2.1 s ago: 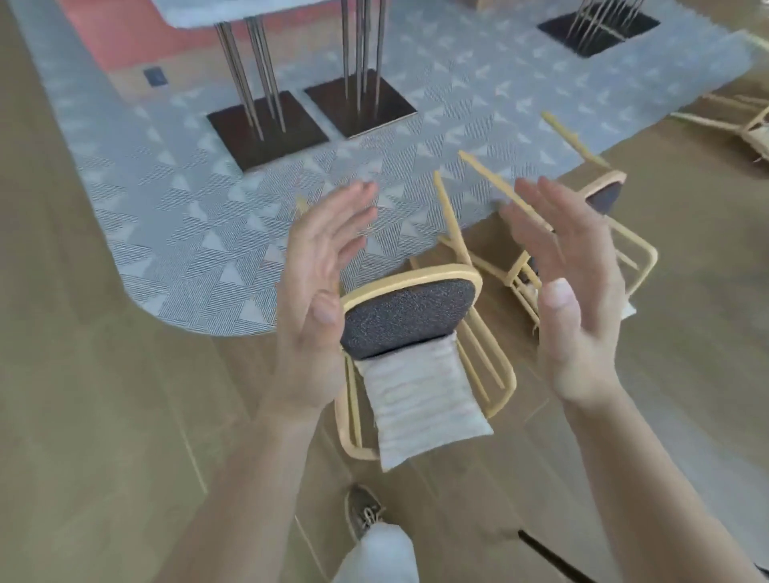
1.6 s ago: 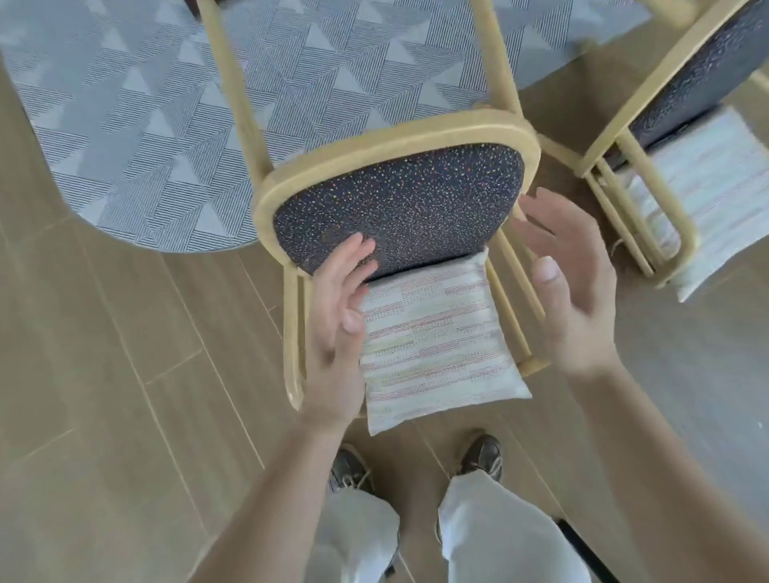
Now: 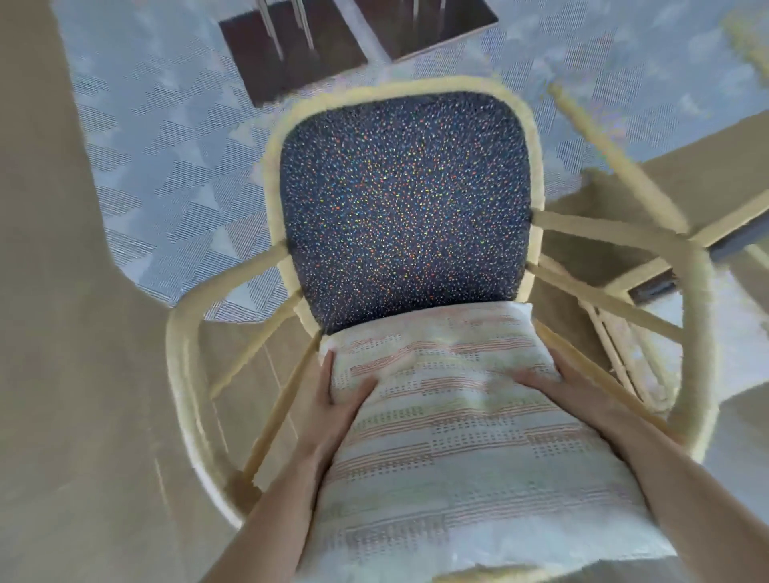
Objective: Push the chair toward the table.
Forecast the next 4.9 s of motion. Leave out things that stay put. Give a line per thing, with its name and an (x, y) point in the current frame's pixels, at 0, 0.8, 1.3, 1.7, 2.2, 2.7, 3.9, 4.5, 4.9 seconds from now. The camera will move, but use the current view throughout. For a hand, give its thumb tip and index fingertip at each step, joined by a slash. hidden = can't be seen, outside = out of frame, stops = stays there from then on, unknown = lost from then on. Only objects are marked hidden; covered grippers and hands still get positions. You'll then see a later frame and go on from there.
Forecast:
wooden armchair with dark seat and striped cushion: (421, 313) (398, 148) (382, 116) (393, 81) (390, 104) (357, 78) outside outside (319, 7)
left hand: (375, 375)/(337, 343) (363, 155)/(325, 202) (332, 143)/(308, 179) outside (496, 182)/(431, 175) (389, 144)/(374, 144) outside outside (319, 11)/(316, 10)
right hand: (506, 365)/(519, 333) (473, 145)/(479, 161) (456, 91)/(441, 107) (421, 21)/(409, 20) (477, 180)/(482, 147) (431, 117)/(428, 122) outside outside outside

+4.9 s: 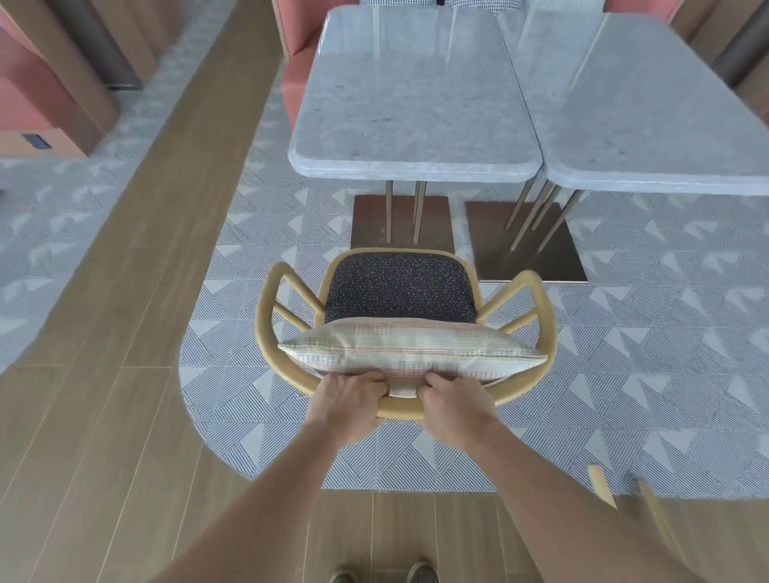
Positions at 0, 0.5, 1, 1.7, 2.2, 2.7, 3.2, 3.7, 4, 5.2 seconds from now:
wooden armchair with dark seat and striped cushion: (405, 327) (406, 318) (385, 334) stops
wooden armchair with dark seat and striped cushion: (603, 487) (603, 487) (603, 487) (603, 487) (603, 487) (603, 487) (603, 487) (603, 487) (603, 487) outside
left hand: (384, 404)/(384, 393) (409, 398)/(388, 387) (345, 419)/(369, 335) unknown
right hand: (427, 401)/(427, 398) (421, 398)/(431, 384) (551, 411)/(522, 334) unknown

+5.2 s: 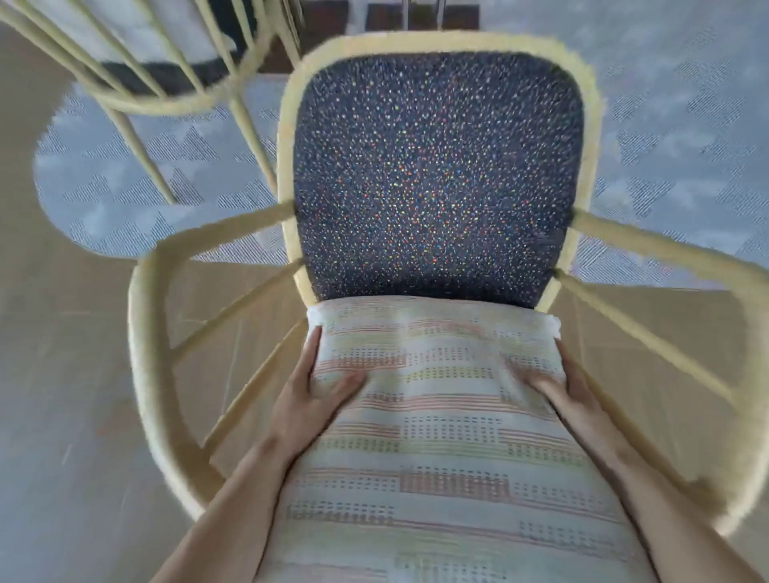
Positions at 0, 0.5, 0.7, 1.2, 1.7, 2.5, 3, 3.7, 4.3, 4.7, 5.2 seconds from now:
wooden armchair with dark seat and striped cushion: (435, 303) (446, 155) (446, 107) (447, 52) outside outside outside outside outside outside outside
left hand: (364, 374)/(324, 319) (388, 127)/(342, 149) (392, 79)/(350, 108) (399, 17)/(362, 42) outside (418, 57)/(410, 63) outside/(405, 2) outside outside outside outside
right hand: (517, 365)/(546, 327) (518, 159)/(538, 182) unknown

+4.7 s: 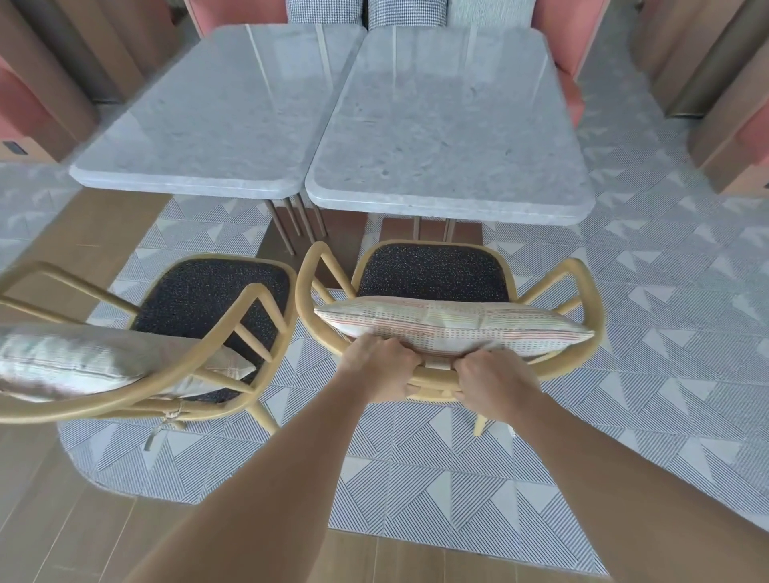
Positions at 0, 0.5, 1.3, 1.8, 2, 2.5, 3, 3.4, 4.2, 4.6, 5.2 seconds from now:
wooden armchair with dark seat and striped cushion: (445, 313) (446, 325) (421, 353) (438, 356) (448, 358) (444, 355) (431, 355) (429, 355) (433, 346) stops
left hand: (418, 378)/(410, 367) (416, 402)/(409, 386) (377, 450)/(373, 434) (400, 456)/(398, 441) (413, 458)/(408, 441) (408, 457)/(400, 439) (395, 460)/(385, 444) (405, 472)/(388, 451) unknown
right hand: (461, 376)/(473, 369) (459, 403)/(473, 398) (426, 454)/(435, 442) (452, 458)/(458, 448) (465, 457)/(468, 450) (453, 459)/(461, 452) (442, 464)/(447, 457) (432, 474)/(450, 457) unknown

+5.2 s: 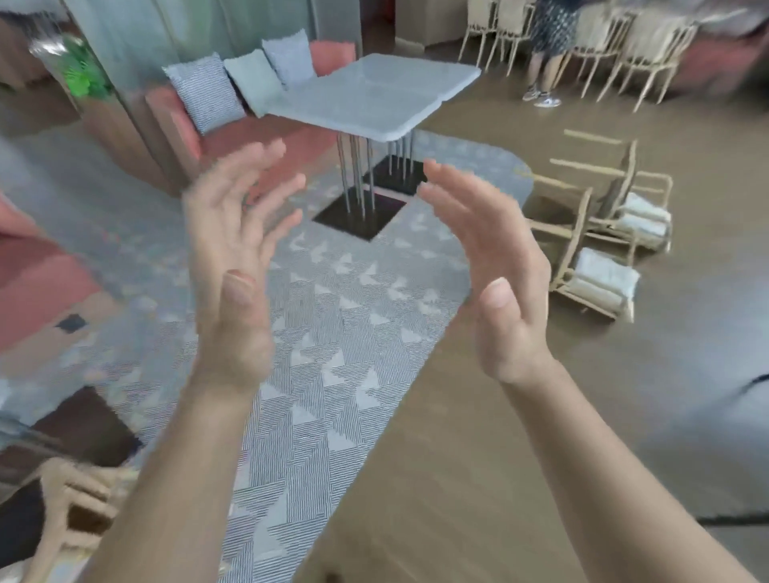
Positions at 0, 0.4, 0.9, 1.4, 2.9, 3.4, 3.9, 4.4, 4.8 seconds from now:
wooden armchair with dark seat and striped cushion: (583, 262) (583, 262) (583, 262) (583, 262) (583, 262) (583, 262) (581, 260) (586, 248) (597, 195)
left hand: (255, 249)/(269, 150) (528, 130)/(528, 104) (766, 100)/outside outside (754, 104)/(718, 113) (654, 207)/(632, 208) (600, 276)/(581, 281) (610, 267)/(594, 274) (619, 208)/(599, 217)
right hand: (474, 243)/(439, 177) (609, 159)/(590, 148) outside outside (750, 104)/(712, 112) (649, 204)/(625, 208) (607, 264)/(593, 253) (614, 252)/(599, 243) (619, 194)/(601, 196)

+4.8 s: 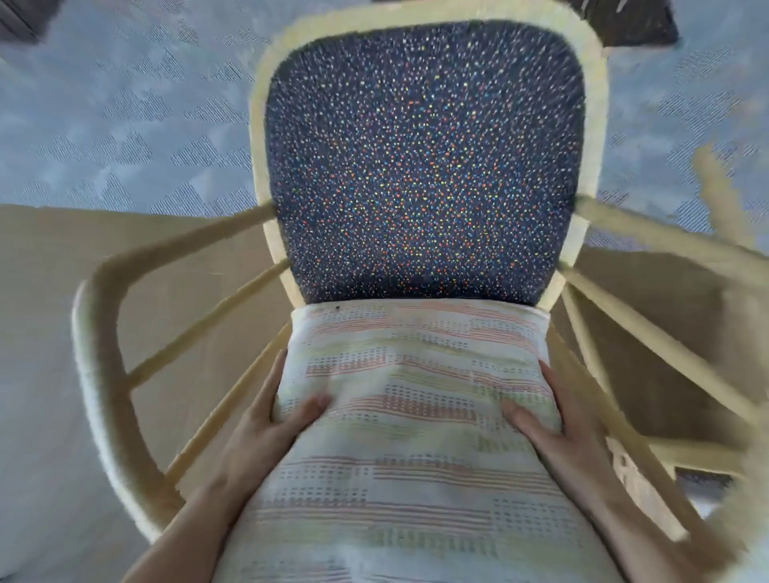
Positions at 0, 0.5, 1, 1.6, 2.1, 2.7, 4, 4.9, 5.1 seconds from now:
wooden armchair with dark seat and striped cushion: (421, 307) (430, 71) outside outside outside outside outside outside outside
left hand: (337, 391)/(301, 334) (343, 71)/(322, 133) outside/(338, 20) outside outside outside outside outside outside
right hand: (500, 403)/(528, 355) (517, 127)/(533, 150) outside outside outside outside outside outside outside

